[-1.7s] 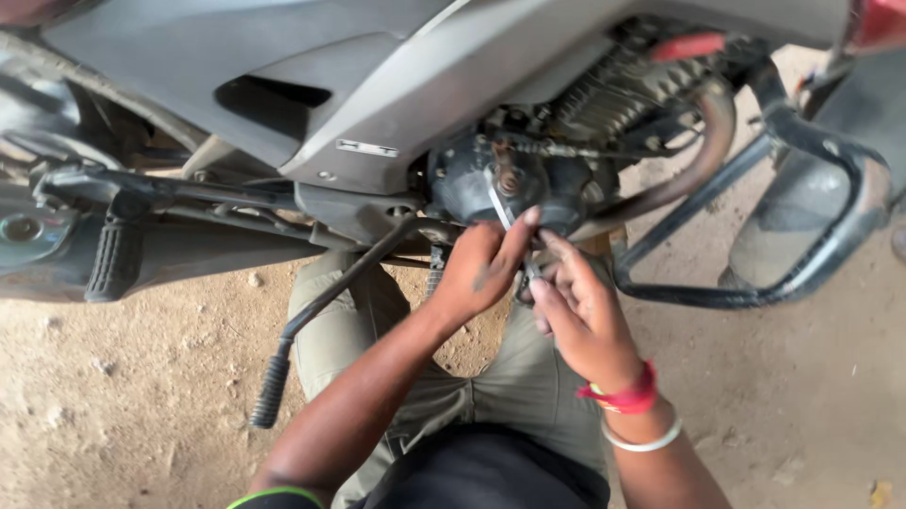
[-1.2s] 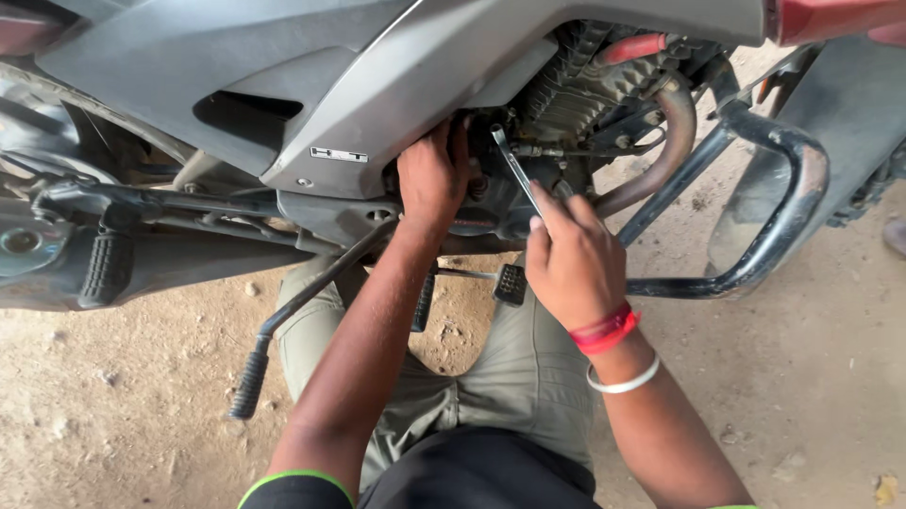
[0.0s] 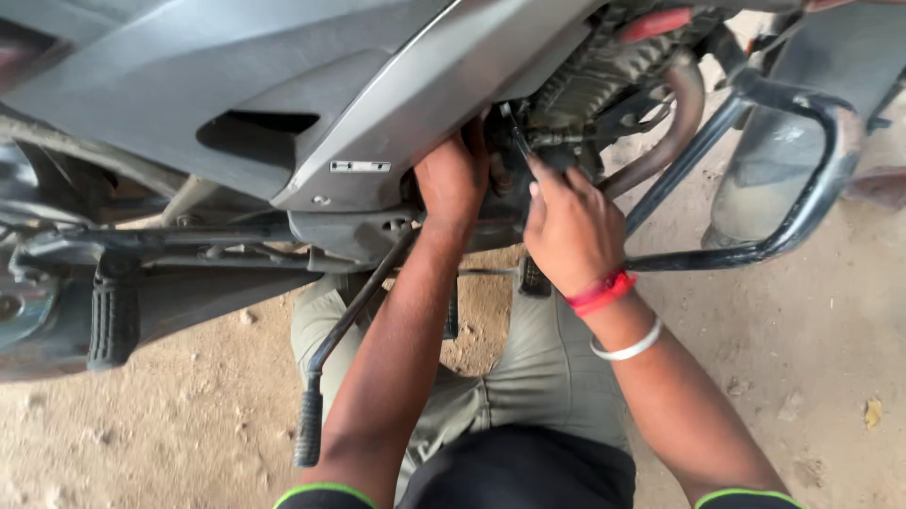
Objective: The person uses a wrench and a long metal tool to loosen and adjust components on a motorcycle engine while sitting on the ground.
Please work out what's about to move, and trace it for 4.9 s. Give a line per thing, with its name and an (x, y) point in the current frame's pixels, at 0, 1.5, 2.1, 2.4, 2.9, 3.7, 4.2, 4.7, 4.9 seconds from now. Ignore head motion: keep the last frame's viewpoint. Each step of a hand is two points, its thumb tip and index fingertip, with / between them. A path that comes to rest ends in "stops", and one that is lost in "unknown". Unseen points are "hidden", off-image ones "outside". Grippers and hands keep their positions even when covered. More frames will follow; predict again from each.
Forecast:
silver double-ended ring wrench: (534, 164) (555, 113) (550, 110) (554, 112) (536, 121) (552, 116) (553, 108) (565, 101) (570, 100)
left hand: (475, 121)/(460, 117) (481, 113)/(462, 104) (495, 119)/(468, 105) (490, 117)/(466, 110) (455, 140)/(436, 128) (485, 116)/(464, 110) (496, 112)/(472, 109) stops
right hand: (543, 201)/(536, 170) (520, 106)/(546, 110) (531, 101)/(534, 98) (534, 103)/(531, 101) (535, 98)/(531, 90) (535, 97)/(532, 91) (534, 97)/(540, 89) (532, 103)/(544, 101) (543, 113)/(539, 102)

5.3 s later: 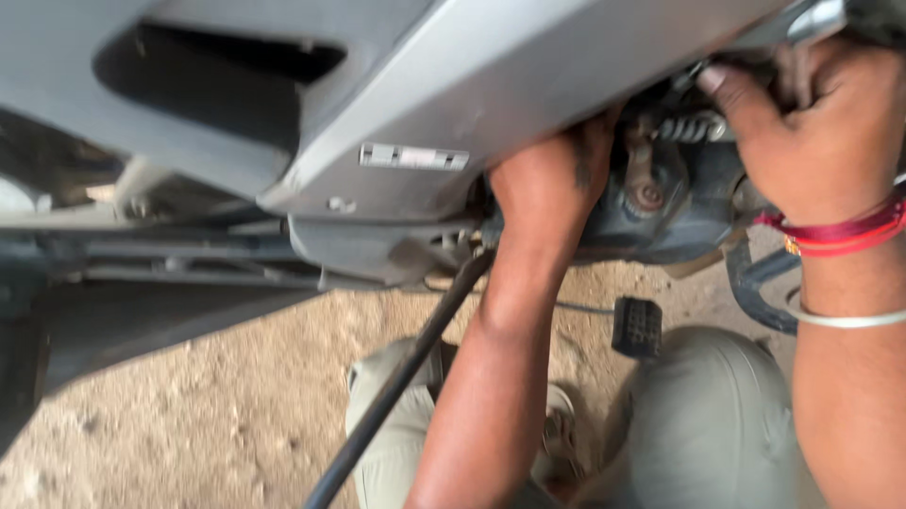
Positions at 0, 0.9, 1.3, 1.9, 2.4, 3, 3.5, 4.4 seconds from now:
silver double-ended ring wrench: (804, 73) (800, 65) (815, 64) (787, 81) (787, 78) (827, 118) (834, 104) (778, 80)
left hand: (618, 88)/(586, 73) (623, 85)/(590, 78) (619, 84)/(597, 73) (618, 87)/(598, 77) (624, 83)/(597, 67) (635, 80)/(599, 60) (636, 74)/(612, 60) (634, 84)/(609, 68)
right hand: (723, 86)/(768, 117) (706, 60)/(716, 55) (731, 62)/(723, 45) (714, 59)/(713, 47) (733, 84)/(748, 57) (841, 168)/(836, 98) (836, 136)/(822, 72) (719, 79)/(732, 47)

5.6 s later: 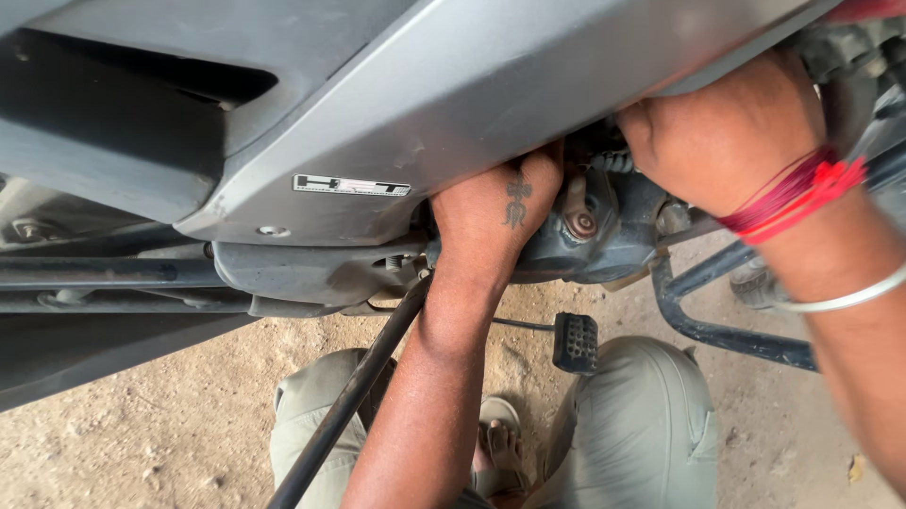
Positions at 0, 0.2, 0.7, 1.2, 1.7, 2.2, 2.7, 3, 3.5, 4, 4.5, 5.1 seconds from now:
silver double-ended ring wrench: hidden hidden hidden (720, 97) (763, 97) (696, 106) (636, 94) (643, 94) (634, 86) (633, 89) (616, 90) (655, 86)
left hand: (549, 123)/(540, 111) (551, 124)/(538, 114) (554, 130)/(536, 117) (554, 135)/(546, 120) (566, 135)/(551, 117) (543, 138)/(536, 114) (541, 108)/(520, 88) (550, 104)/(522, 88) (523, 102)/(507, 94) (548, 104)/(522, 91) (549, 104)/(519, 93) (536, 104)/(507, 91)
right hand: (622, 94)/(645, 85) (642, 105)/(653, 93) (642, 112)/(652, 82) (671, 102)/(660, 77) (683, 98)/(692, 76) (648, 118)/(655, 73) (612, 117)/(634, 69) (625, 109)/(632, 66) (622, 99)/(627, 72) (620, 99)/(628, 79) (608, 94)/(624, 76) (625, 109)/(628, 74)

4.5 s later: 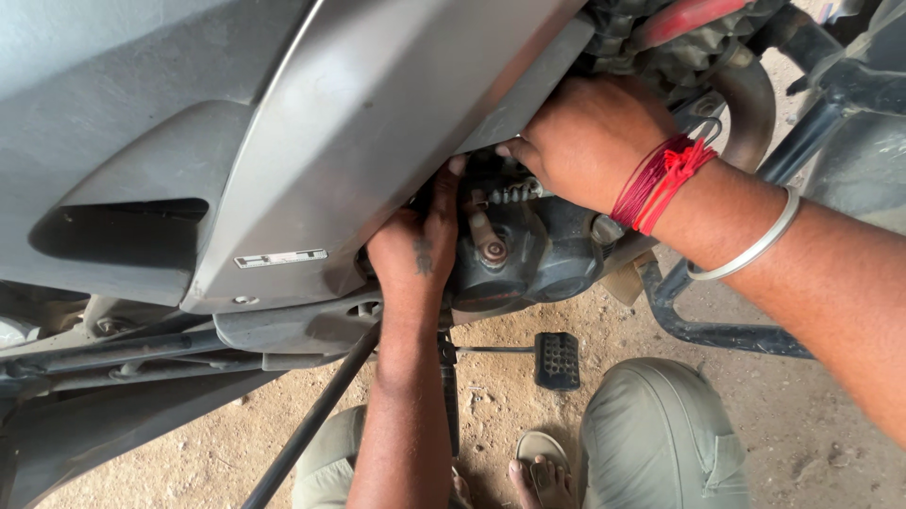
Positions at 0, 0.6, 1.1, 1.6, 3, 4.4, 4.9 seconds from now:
silver double-ended ring wrench: (521, 137) (551, 128) (537, 129) hidden (667, 398) (672, 363) (542, 236)
left hand: (456, 164)/(437, 157) (451, 164)/(432, 156) (447, 168)/(435, 158) (445, 163)/(430, 150) (435, 180)/(435, 164) (524, 380)/(494, 405) (512, 382)/(483, 405)
right hand: (512, 143)/(528, 123) (528, 152)/(528, 122) (520, 142)/(527, 114) (504, 142)/(516, 122) (662, 443)/(663, 421) (701, 410)/(681, 349) (557, 275)/(545, 225)

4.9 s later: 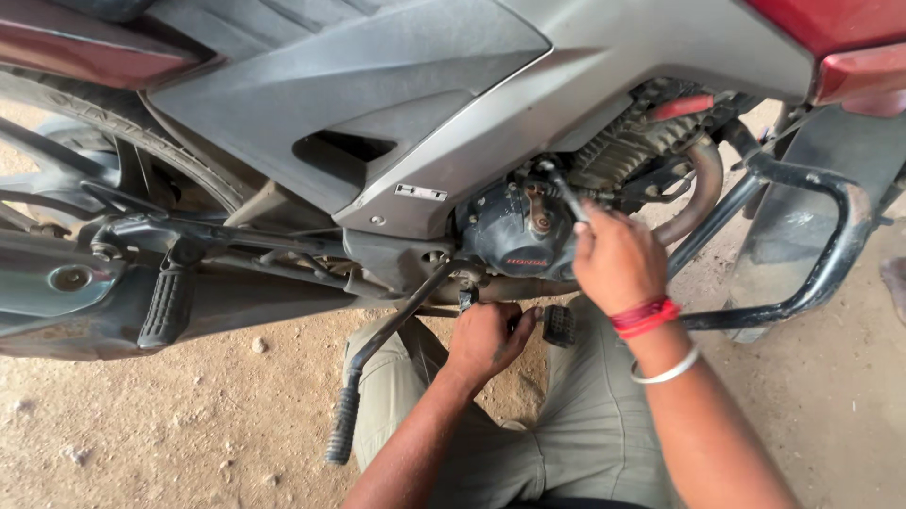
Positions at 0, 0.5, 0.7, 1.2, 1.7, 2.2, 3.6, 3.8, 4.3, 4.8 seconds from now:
silver double-ended ring wrench: (578, 209) (615, 236) (560, 198) (701, 257) (588, 194) (597, 215) (717, 243) (592, 215) (683, 244) (658, 293)
right hand: (584, 232)/(580, 205) (610, 251)/(602, 214) (571, 242)/(564, 212) (719, 296)/(710, 255) (591, 214)/(587, 185) (602, 237)/(600, 220) (730, 272)/(717, 238) (603, 211)/(602, 195) (692, 272)/(691, 247) (680, 330)/(678, 291)

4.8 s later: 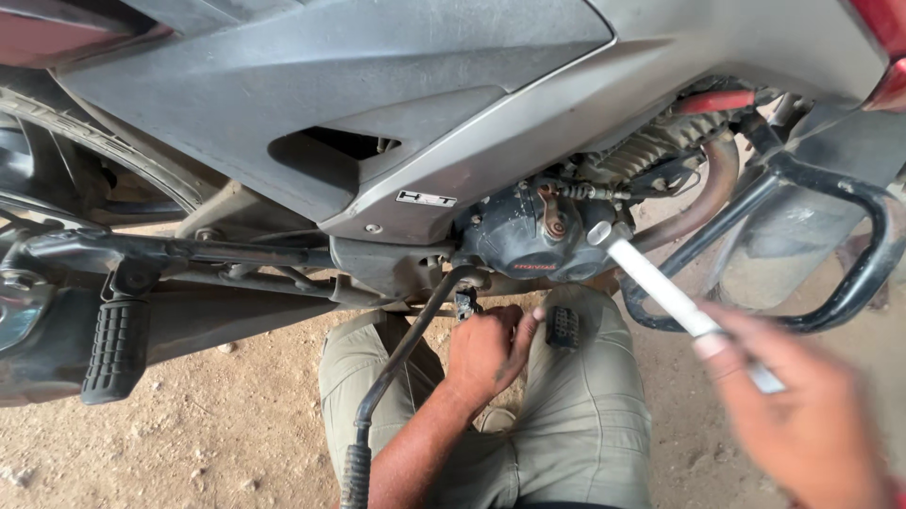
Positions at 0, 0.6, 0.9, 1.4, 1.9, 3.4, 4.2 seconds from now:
silver double-ended ring wrench: (682, 308) (525, 421) (539, 424) (559, 430) (521, 291) (494, 187) (478, 220)
left hand: (537, 315)/(518, 337) (520, 344)/(521, 385) (527, 354)/(563, 356) (545, 356)/(584, 344) (529, 287)/(525, 263) (515, 168)/(493, 166) (516, 162)/(496, 165)
right hand: (708, 350)/(704, 307) (546, 421)/(543, 389) (557, 418)/(561, 386) (587, 417)/(580, 395) (625, 228)/(625, 207) (565, 161)/(568, 153) (552, 152)/(563, 141)

